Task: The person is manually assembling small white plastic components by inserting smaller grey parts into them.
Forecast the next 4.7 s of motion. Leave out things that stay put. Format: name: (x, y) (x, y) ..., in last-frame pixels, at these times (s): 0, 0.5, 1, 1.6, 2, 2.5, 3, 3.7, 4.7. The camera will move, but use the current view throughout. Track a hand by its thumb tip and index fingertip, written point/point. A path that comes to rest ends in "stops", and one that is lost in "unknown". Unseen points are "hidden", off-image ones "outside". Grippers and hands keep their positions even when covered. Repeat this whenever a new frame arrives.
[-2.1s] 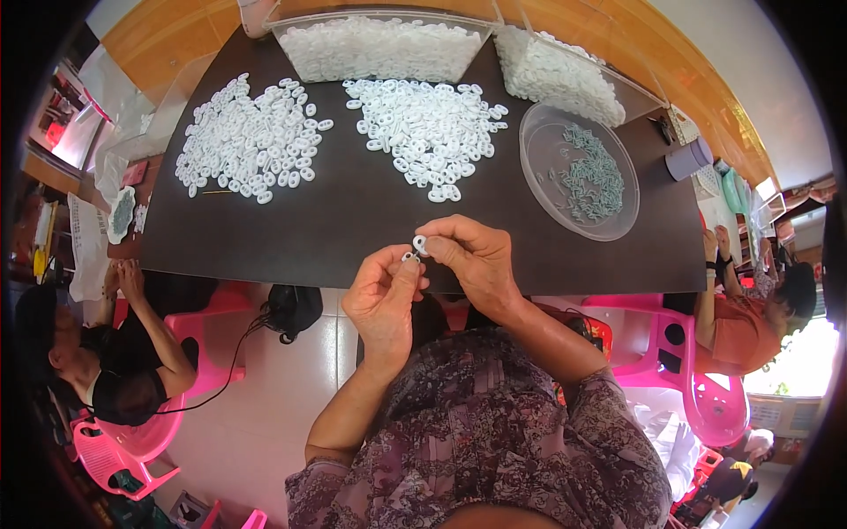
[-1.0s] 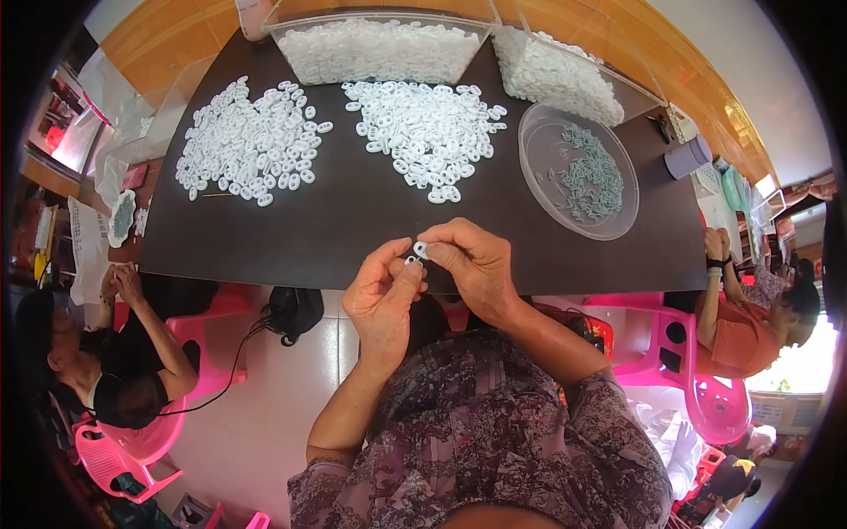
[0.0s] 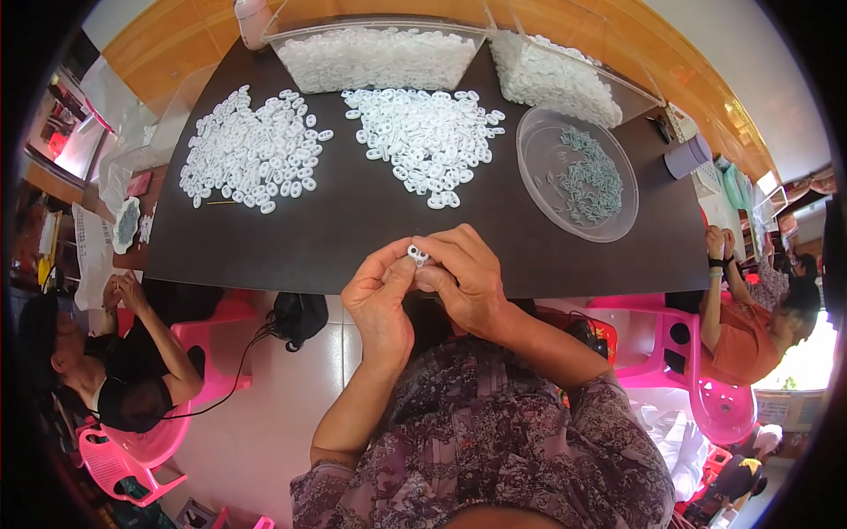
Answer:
white plastic cord-lock insert: (418, 261) (422, 262) (422, 271) (420, 274) (418, 276) (418, 279) (413, 279) (432, 289) (427, 292)
white oval plastic shell: (417, 253) (421, 256) (422, 265) (420, 268) (418, 268) (418, 273) (413, 272) (432, 286) (427, 290)
left hand: (403, 257)/(406, 241) (403, 256)/(410, 243) (408, 262)/(410, 247) (407, 268)/(407, 247) (407, 272)/(408, 254) (403, 274)/(408, 261) (397, 271)/(404, 262) (418, 289)/(422, 279) (415, 294)/(418, 284)
right hand: (429, 267)/(420, 239) (427, 268)/(425, 239) (424, 281)/(427, 252) (420, 286)/(425, 254) (419, 286)/(424, 257) (422, 284)/(425, 261) (418, 285)/(418, 262) (430, 293)/(438, 271) (423, 294)/(432, 283)

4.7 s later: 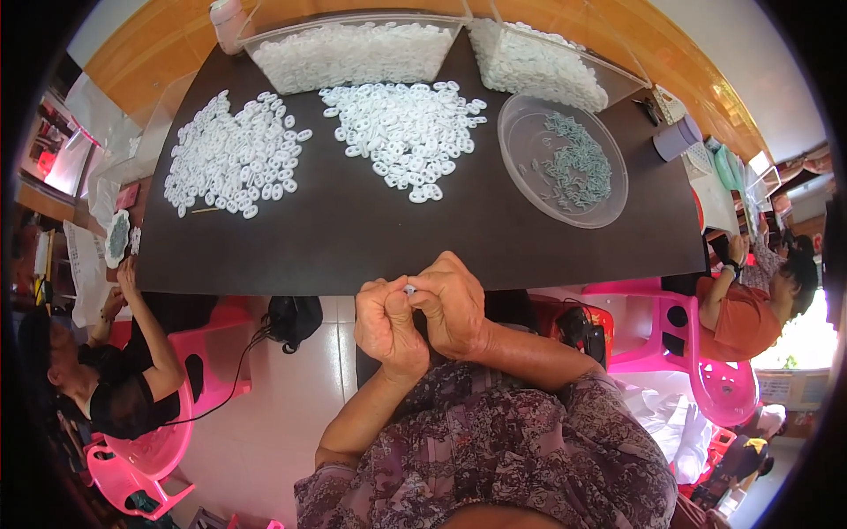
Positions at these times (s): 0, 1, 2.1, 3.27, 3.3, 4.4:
white plastic cord-lock insert: hidden hidden (416, 242) (417, 259) (417, 258) (410, 253)
left hand: (399, 293)/(402, 282) (420, 205)/(427, 194) (409, 240)/(409, 230) (417, 258)/(416, 249) stops
right hand: (407, 293)/(414, 280) (558, 35)/(562, 30) (533, 166)/(530, 161) (535, 163)/(541, 166) (537, 163)/(541, 167) (424, 241)/(423, 248)

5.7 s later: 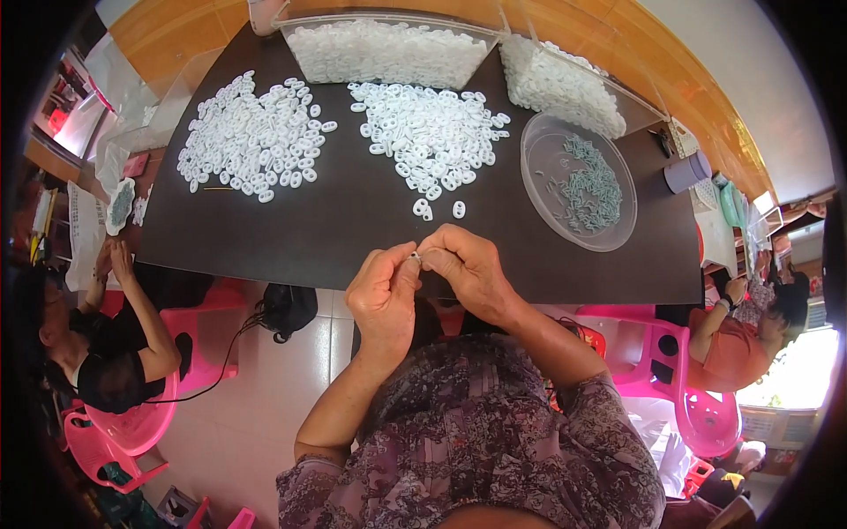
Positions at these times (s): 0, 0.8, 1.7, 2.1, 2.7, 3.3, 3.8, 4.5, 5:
white oval plastic shell: (459, 209) (459, 209) (458, 209) (453, 223) (431, 243) (423, 245) (415, 250) stops
right hand: (429, 254)/(430, 257) (429, 261)/(432, 259) (466, 213)/(471, 207) (457, 223)/(463, 212) (438, 240)/(430, 228) (430, 245)/(422, 233) (426, 248)/(419, 241) (422, 263)/(418, 238) (425, 262)/(425, 236)

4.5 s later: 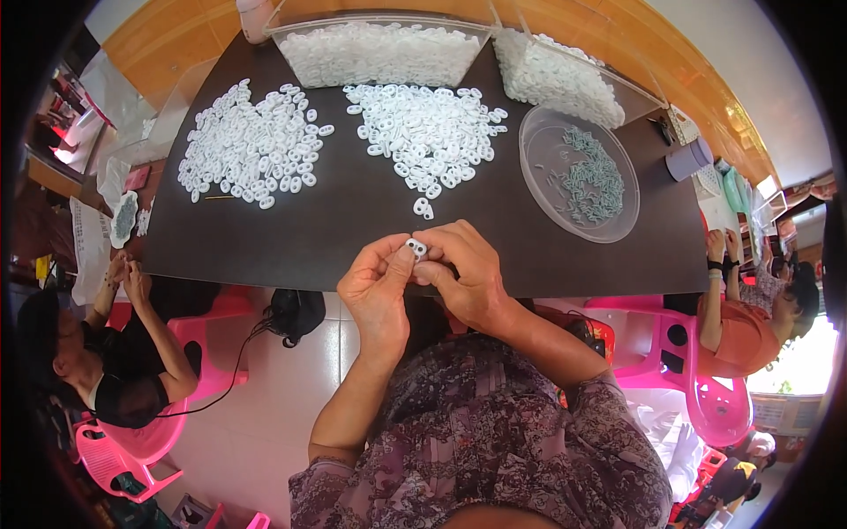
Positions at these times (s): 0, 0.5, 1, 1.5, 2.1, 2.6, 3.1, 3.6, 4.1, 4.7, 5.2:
white plastic cord-lock insert: (414, 253) (420, 255) (429, 255) (456, 261) (456, 264) (453, 267) (450, 275) (526, 203) hidden hidden hidden
white oval plastic shell: (417, 247) (419, 248) (429, 248) (461, 254) (461, 260) (457, 264) (454, 273) (531, 202) hidden hidden hidden
left hand: (406, 248)/(407, 237) (408, 253)/(412, 238) (420, 255)/(418, 234) (448, 260)/(445, 241) (446, 267)/(444, 246) (442, 272)/(441, 249) (440, 277)/(438, 258) (412, 218)/(420, 203) (415, 223)/(418, 210) (411, 231)/(423, 212) (423, 236)/(430, 226)
right hand: (425, 262)/(420, 237) (429, 261)/(427, 234) (438, 260)/(435, 230) (460, 268)/(470, 237) (453, 277)/(468, 245) (448, 273)/(463, 248) (447, 279)/(460, 259) (535, 206)/(537, 195) (610, 85)/(612, 73) (560, 138)/(560, 130) (534, 165)/(536, 164)

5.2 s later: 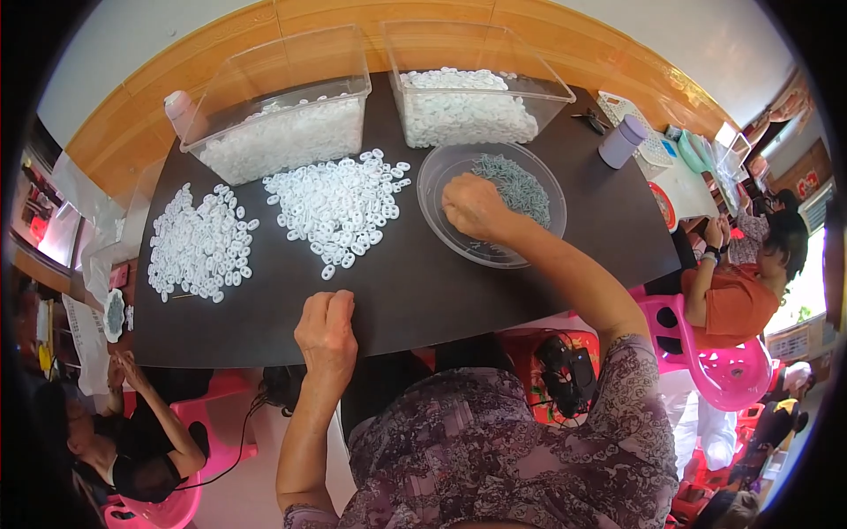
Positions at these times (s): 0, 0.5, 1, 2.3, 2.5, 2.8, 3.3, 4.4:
white plastic cord-lock insert: hidden (364, 306) (364, 307) (368, 311) (369, 315) (367, 318) (366, 321) (350, 323)
left hand: (344, 303)/(346, 295) (364, 307)/(362, 303) (365, 308)/(362, 303) (370, 313)/(371, 302) (371, 316)/(372, 307) (370, 320)/(371, 309) (369, 324)/(368, 313) (350, 327)/(348, 313)
right hand: (449, 205)/(450, 203) (456, 210)/(455, 197) (463, 206)/(456, 195) (388, 304)/(385, 296) (384, 313)/(383, 304) (382, 316)/(380, 305) (378, 318)/(377, 309) (363, 318)/(358, 313)

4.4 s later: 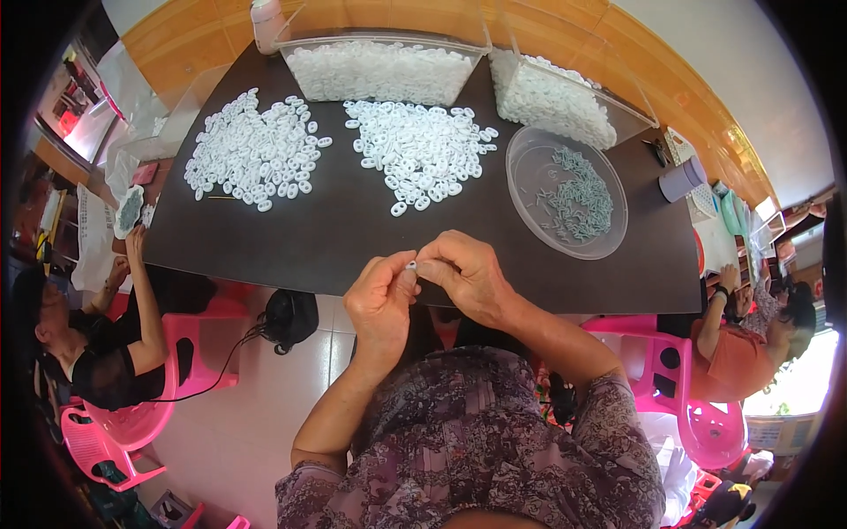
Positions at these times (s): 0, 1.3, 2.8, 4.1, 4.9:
white oval plastic shell: (398, 209) (426, 247) (426, 255) (419, 257) (417, 258)
right hand: (427, 264)/(424, 258) (427, 248)/(419, 242) (432, 257)/(427, 248) (429, 254)/(424, 242) (426, 258)/(413, 252)

